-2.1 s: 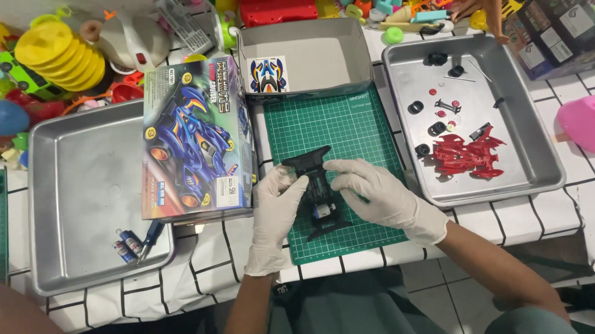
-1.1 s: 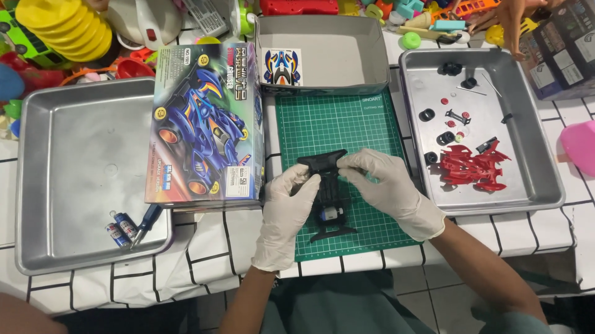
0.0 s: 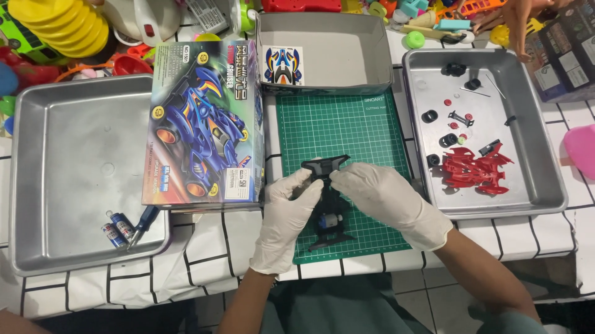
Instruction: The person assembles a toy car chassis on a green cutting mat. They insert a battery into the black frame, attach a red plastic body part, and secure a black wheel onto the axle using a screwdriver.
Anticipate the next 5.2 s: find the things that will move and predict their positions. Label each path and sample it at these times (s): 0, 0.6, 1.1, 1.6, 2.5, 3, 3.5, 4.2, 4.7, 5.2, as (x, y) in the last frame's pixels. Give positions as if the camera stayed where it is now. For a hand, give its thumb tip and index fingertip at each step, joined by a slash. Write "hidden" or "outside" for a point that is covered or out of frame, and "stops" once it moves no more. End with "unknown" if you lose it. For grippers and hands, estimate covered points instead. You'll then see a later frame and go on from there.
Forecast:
black toy car chassis: (328, 202) (329, 197) (331, 198) (333, 201) (321, 192) (324, 194) (330, 197) (326, 197) (327, 201) (330, 200)
small black cover piece: (490, 148) (490, 148) (490, 148) (490, 148) (492, 151) (494, 153) (421, 147) (337, 164) (329, 173) (328, 174)
left hand: (322, 185)/(320, 170) (319, 184)/(319, 170) (325, 186)/(318, 170) (326, 189)/(318, 170) (308, 181)/(297, 165) (312, 182)/(301, 168) (318, 182)/(315, 168) (319, 181)/(318, 166) (322, 182)/(329, 165) (315, 188)/(324, 178)
right hand: (347, 178)/(340, 180) (333, 182)/(334, 156) (333, 183)/(329, 158) (330, 187)/(330, 158) (493, 152)/(499, 137) (503, 151)/(498, 149) (420, 144)/(407, 146) (352, 174)/(348, 155) (345, 158)/(338, 151) (349, 172)/(334, 170)

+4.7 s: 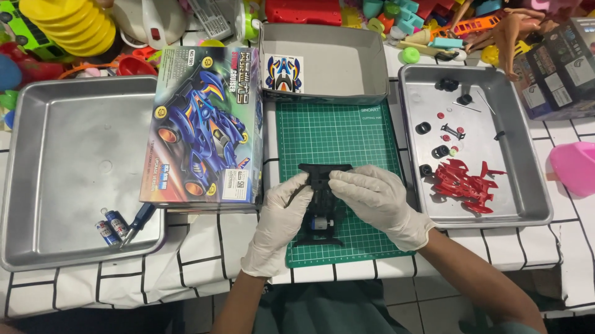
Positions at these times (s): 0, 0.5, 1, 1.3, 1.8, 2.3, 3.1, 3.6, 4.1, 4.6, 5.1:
black toy car chassis: (321, 204) (324, 203) (321, 205) (323, 206) (323, 208) (333, 202) (346, 211) (328, 198) stops
black battery clip: (453, 132) (453, 132) (453, 132) (453, 132) (453, 132) (453, 132) (453, 132) (453, 132) (453, 132) (460, 123) (331, 187)
left hand: (317, 186)/(324, 170) (310, 191)/(319, 182) (310, 191)/(311, 180) (316, 190)/(316, 177) (314, 190)/(312, 182) (319, 199)/(328, 194) (335, 216)/(336, 201) (318, 181)/(322, 176) (310, 183)/(300, 165) (307, 192)/(307, 170) (312, 196)/(317, 164)
right hand: (340, 163)/(333, 156) (343, 176)/(328, 173) (343, 185)/(341, 174) (334, 190)/(334, 182) (331, 188)/(335, 186) (340, 202)/(339, 188) (354, 215)/(347, 201) (391, 169)/(386, 140) (463, 175)/(469, 169) (478, 123)/(470, 110) (354, 185)/(346, 184)

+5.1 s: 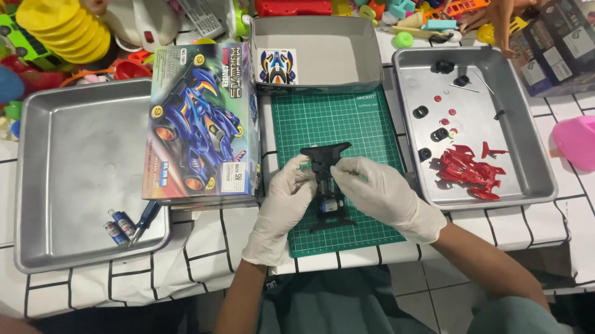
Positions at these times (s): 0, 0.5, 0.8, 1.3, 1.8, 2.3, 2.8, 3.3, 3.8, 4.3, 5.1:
thin metal axle: (464, 88) (464, 88) (464, 88) (464, 88) (464, 88) (464, 88) (464, 88) (474, 85) (473, 98) (454, 102) hidden
black wheel: (439, 135) (439, 135) (439, 135) (439, 135) (439, 135) (439, 135) (439, 135) (439, 135) (439, 135) (446, 128) (314, 211)
left hand: (312, 187)/(315, 154) (313, 183)/(310, 153) (319, 194)/(315, 154) (316, 195)/(310, 156) (315, 186)/(304, 159) (314, 177)/(297, 146) (314, 188)/(302, 164) (317, 191)/(305, 169) (317, 196)/(310, 176) (313, 203)/(309, 185) (309, 208)/(318, 200)
right hand: (352, 173)/(344, 172) (342, 183)/(338, 172) (344, 187)/(337, 178) (341, 188)/(335, 179) (346, 175)/(344, 163) (344, 180)/(347, 158) (497, 133)/(490, 124) (478, 88)/(477, 81) (489, 108)/(469, 112) (447, 132)/(439, 113) (345, 225)/(339, 211)

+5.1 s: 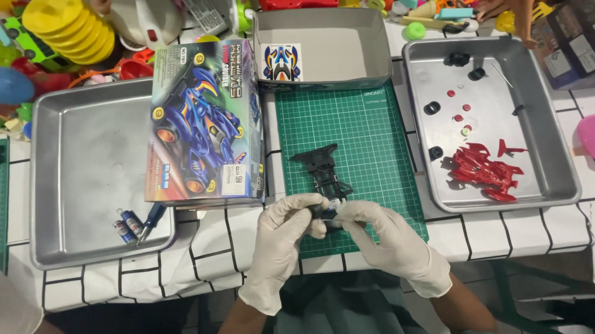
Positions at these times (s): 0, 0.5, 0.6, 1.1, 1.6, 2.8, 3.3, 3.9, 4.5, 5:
black toy car chassis: (325, 184) (325, 184) (325, 184) (325, 184) (325, 184) (325, 184) (340, 183) (342, 183) (340, 185) (335, 184)
thin metal axle: hidden hidden hidden (327, 229) (330, 232) hidden (377, 210) (359, 202) (356, 197) hidden
black wheel: (316, 212) (306, 210) (308, 212) (317, 224) (323, 233) (380, 196) (383, 234) (363, 222) (360, 211) (360, 211)
left hand: (310, 209)/(320, 201) (302, 212)/(320, 198) (304, 215)/(322, 202) (314, 228)/(331, 211) (326, 252)/(319, 212) (298, 201)/(338, 176) (351, 209)/(330, 165) (353, 208)/(330, 167) (354, 219)/(330, 168) (361, 220)/(344, 199)
right hand: (347, 227)/(341, 213) (343, 226)/(334, 225) (339, 229)/(329, 223) (341, 232)/(333, 218) (359, 239)/(340, 233) (371, 200)/(375, 183) (383, 239)/(378, 226) (365, 226)/(360, 213) (406, 215)/(406, 195) (468, 130)/(465, 132)

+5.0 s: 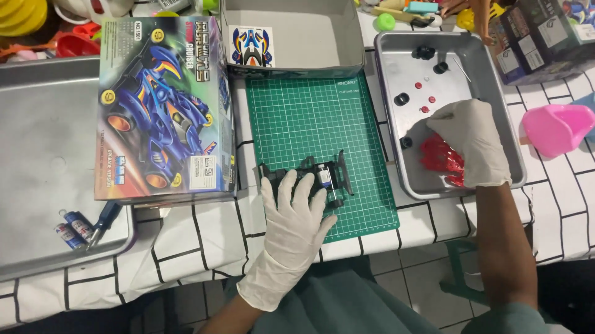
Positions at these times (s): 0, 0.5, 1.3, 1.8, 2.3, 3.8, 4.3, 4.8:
black toy car chassis: (310, 178) (304, 179) (300, 178) (334, 180) (326, 178) (324, 179) (320, 179) (326, 183)
thin metal axle: hidden hidden hidden (332, 192) (334, 189) (340, 185) stops
black wheel: (336, 203) (336, 203) (336, 203) (335, 207) (337, 205) (348, 198) stops
left hand: (336, 213)/(320, 193) (330, 211)/(328, 200) (332, 211)/(329, 201) (328, 188)/(329, 157) (325, 209)/(329, 154) (339, 200)/(323, 160) (334, 199)/(322, 159) (324, 172)/(322, 163)
right hand: (434, 123)/(431, 125) (338, 160)/(332, 159) (327, 169)/(332, 172) (342, 218)/(342, 195) (339, 210)/(341, 200) (342, 208)/(352, 193) (346, 201)/(354, 188) (347, 201)/(356, 193)

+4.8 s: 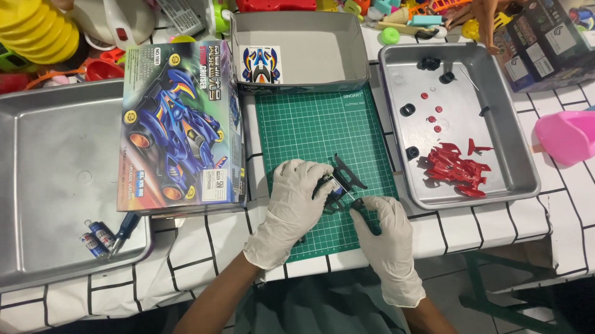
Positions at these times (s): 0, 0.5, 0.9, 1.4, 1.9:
black toy car chassis: (333, 193) (334, 197) (330, 204) stops
left hand: (332, 182)/(330, 174) (327, 177)/(327, 185) (332, 176)/(328, 183) (330, 179)/(329, 190) (330, 180)/(326, 189)
right hand: (355, 211)/(363, 202) (355, 217)/(364, 204) (355, 216)/(365, 206) (364, 216)/(373, 215) (361, 214)/(375, 219)

